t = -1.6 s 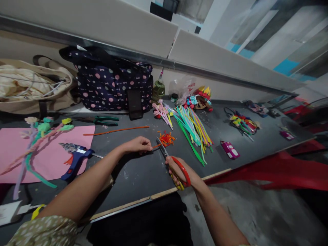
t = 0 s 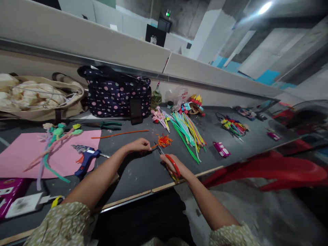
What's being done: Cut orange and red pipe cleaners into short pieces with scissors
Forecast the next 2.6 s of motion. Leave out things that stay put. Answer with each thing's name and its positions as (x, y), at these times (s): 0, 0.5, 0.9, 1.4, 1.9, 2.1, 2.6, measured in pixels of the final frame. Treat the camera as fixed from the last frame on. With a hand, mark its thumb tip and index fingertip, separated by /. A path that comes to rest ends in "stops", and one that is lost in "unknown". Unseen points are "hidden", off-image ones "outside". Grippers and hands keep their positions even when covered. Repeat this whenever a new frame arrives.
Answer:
short orange pipe cleaner: (154, 147) (151, 137) stops
left hand: (153, 150)/(148, 151) (151, 140)/(146, 143) stops
right hand: (160, 154)/(163, 163) (163, 162)/(166, 157) (167, 138)/(160, 134) (173, 135)/(166, 132) (169, 137)/(161, 134) (166, 136)/(160, 136) (158, 139)/(157, 140)

